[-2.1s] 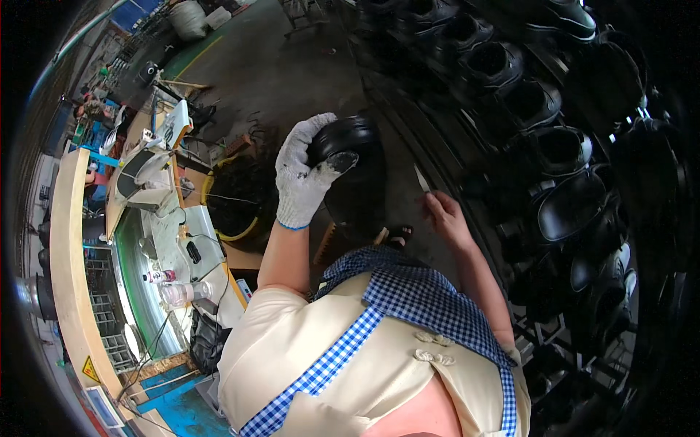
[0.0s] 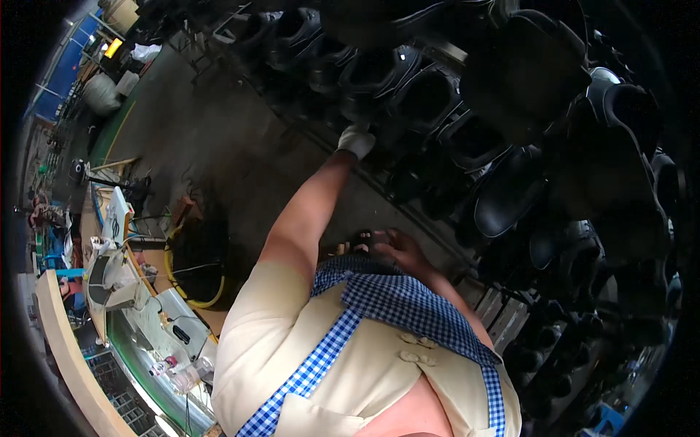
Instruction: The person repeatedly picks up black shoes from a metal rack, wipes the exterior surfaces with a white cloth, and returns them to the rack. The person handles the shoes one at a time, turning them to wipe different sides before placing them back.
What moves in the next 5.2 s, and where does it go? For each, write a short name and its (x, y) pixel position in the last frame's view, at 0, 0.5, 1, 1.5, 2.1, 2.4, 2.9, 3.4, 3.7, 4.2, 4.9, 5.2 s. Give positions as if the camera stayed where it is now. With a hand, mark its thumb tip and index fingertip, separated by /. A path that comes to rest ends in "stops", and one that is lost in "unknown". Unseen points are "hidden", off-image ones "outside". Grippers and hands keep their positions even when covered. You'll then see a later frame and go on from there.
black leather shoe: (366, 118) (359, 142) hidden hidden hidden hidden hidden hidden hidden hidden hidden hidden
black leather shoe: hidden (319, 121) (324, 216) (311, 200) (319, 203) (309, 217) (283, 214) (316, 204) (331, 199) (346, 161) (330, 121) hidden
black leather shoe: hidden hidden hidden hidden hidden hidden hidden hidden hidden hidden (292, 96) (309, 138)
small metal trimming blade: hidden (395, 218) (355, 188) (363, 189) hidden hidden hidden hidden hidden hidden hidden (389, 205)
left hand: (368, 145)/(366, 131) (334, 141)/(335, 127) (293, 213)/(300, 199) (345, 273)/(355, 253) (240, 225)/(211, 195) (264, 232)/(225, 195) (211, 191)/(204, 182) (222, 196)/(223, 179) (265, 203)/(255, 185) (326, 160)/(327, 146) (305, 115)/(304, 104) (295, 149)/(291, 144)
right hand: (378, 247)/(378, 235) (388, 234)/(381, 240) (349, 224)/(350, 190) (368, 236)/(362, 200) (400, 230)/(374, 216) (382, 222)/(371, 222) (365, 259)/(364, 213) (389, 211)/(380, 209) (374, 226)/(375, 213) (364, 241)/(374, 209) (380, 228)/(378, 221) (377, 217)/(371, 214)

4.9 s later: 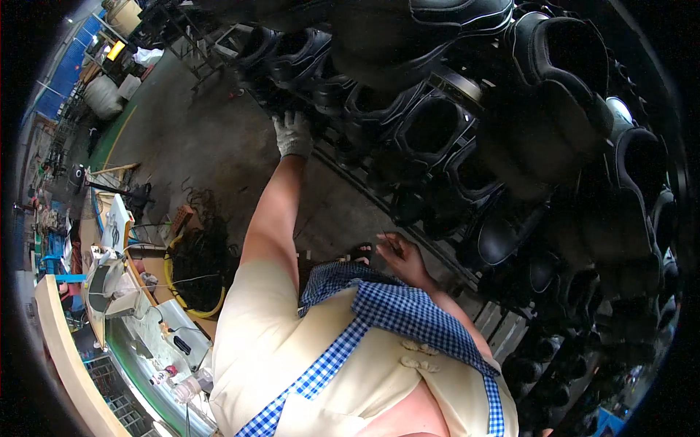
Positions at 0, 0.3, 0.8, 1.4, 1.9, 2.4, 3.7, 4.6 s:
black leather shoe: (293, 111) (311, 155) (318, 232) (330, 216) (330, 251) (318, 222) (330, 220) (323, 251)
small metal trimming blade: hidden (390, 221) (374, 214) hidden hidden hidden (369, 197) (357, 243)
left hand: (307, 130)/(305, 119) (297, 166)/(293, 161) (305, 253)/(297, 232) (274, 279)/(272, 256) (298, 260)/(260, 224) (249, 202)/(240, 186) (308, 246)/(310, 222) (297, 279)/(321, 253)
right hand: (381, 244)/(380, 237) (379, 233)/(373, 229) (357, 245)/(355, 211) (394, 245)/(386, 229) (397, 243)/(370, 251) (394, 232)/(366, 250) (342, 242)/(358, 195) (391, 259)/(371, 246)

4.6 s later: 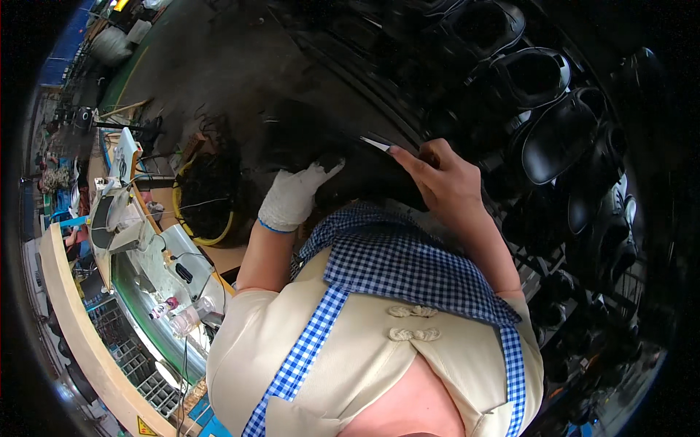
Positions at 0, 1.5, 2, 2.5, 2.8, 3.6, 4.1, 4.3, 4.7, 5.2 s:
black leather shoe: (339, 158) (335, 160) (338, 154) (335, 156) (336, 158) (354, 158) (341, 141) (318, 80) (344, 13) (335, 38)
small metal trimming blade: (381, 145) (362, 172) (393, 149) (381, 161) (382, 160) (434, 161) hidden hidden hidden hidden
left hand: (307, 187)/(337, 160) (349, 185)/(358, 170) (343, 184)/(356, 171) (333, 201)/(348, 167) (339, 201)/(351, 164) (332, 190)/(354, 166) (320, 158)/(309, 154) (300, 101)/(295, 107) (358, 36)/(354, 34) (307, 41)/(307, 28)
right hand: (416, 170)/(396, 150) (391, 173)/(386, 153) (401, 152)/(405, 138) (424, 186)/(399, 166) (423, 184)/(398, 163) (424, 184)/(437, 139) (406, 164)/(419, 141) (402, 174)/(407, 161) (415, 178)/(414, 174) (407, 186)/(408, 185)

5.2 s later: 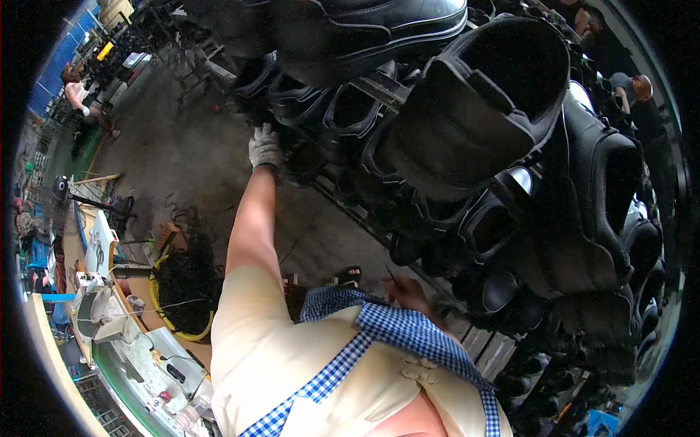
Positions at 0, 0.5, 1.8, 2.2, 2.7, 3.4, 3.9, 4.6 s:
black leather shoe: (266, 126) (277, 205) (321, 288) (298, 282) (314, 258) (321, 319) (317, 255) (275, 135)
small metal trimming blade: hidden (355, 229) hidden (375, 238) (377, 252) (380, 274) (370, 254) (363, 239)
left hand: (275, 147)/(275, 132) (250, 202)/(258, 194) (329, 302)/(328, 279) (328, 303)/(321, 272) (253, 288)/(226, 267) (302, 288)/(279, 250) (290, 266)/(298, 247) (251, 142)/(253, 138)
right hand: (386, 285)/(386, 282) (354, 255)/(351, 236) (351, 307)/(350, 299) (367, 274)/(355, 251) (387, 262)/(352, 274) (372, 300)/(362, 262) (356, 276)/(344, 287) (352, 253)/(350, 246)

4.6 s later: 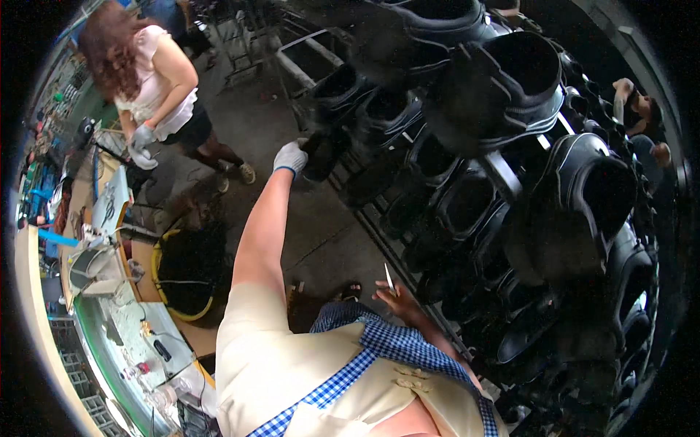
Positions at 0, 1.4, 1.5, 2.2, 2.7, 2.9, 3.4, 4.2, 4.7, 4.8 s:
black leather shoe: (325, 153) (357, 187) (357, 187) (357, 187) (357, 187) (357, 187) (357, 187) hidden hidden hidden
black leather shoe: hidden (330, 267) (331, 275) (337, 340) (308, 313) (284, 301) (232, 185) hidden hidden hidden
small metal trimming blade: (389, 280) (375, 258) (372, 261) hidden hidden hidden hidden hidden hidden hidden
metal rack of black shoes: (465, 202) (465, 202) (465, 202) (465, 202) (465, 202) (465, 202) (465, 202) (465, 202) (421, 212) (404, 213)
left hand: (299, 154)/(300, 149) (304, 272)/(299, 258) (310, 283)/(303, 266) (307, 347)/(269, 317) (300, 345)/(283, 324) (299, 339)/(283, 321) (213, 200)/(214, 183) (285, 271)/(282, 264) (328, 305)/(327, 301) (326, 314)/(327, 314)
right hand: (377, 291)/(375, 283) (356, 284)/(358, 252) (356, 286)/(359, 252) (383, 324)/(355, 336) (361, 324)/(342, 328) (322, 322)/(317, 320) (383, 345)/(382, 345) (507, 392)/(513, 390) (555, 381)/(546, 380) (548, 375)/(538, 368)

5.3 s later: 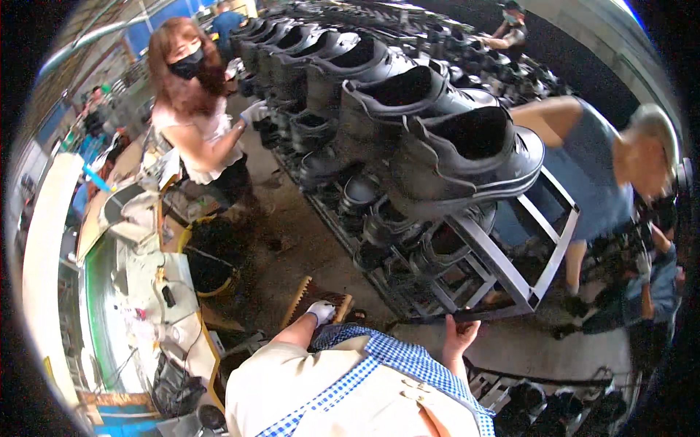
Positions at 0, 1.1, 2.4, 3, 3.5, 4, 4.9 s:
small metal trimming blade: hidden hidden hidden hidden (427, 363) (427, 335) hidden
metal rack of black shoes: (377, 164) (340, 107) (310, 103) (310, 103) (310, 103) (310, 103) hidden
small wooden woven stool: (317, 306) (316, 306) (325, 304) (328, 298) (333, 293) (327, 309) (327, 309)
left hand: (335, 311)/(334, 314) (310, 304)/(312, 309) (369, 313)/(367, 311) (377, 300)/(378, 297) (372, 289)/(373, 289) (342, 285)/(339, 286) (389, 289)/(387, 290)
right hand: (449, 318)/(465, 312) (386, 231)/(395, 216) (425, 388)/(426, 388) (406, 393)/(405, 395) (420, 365)/(418, 368) (423, 339)/(420, 344) (425, 299)/(425, 304)

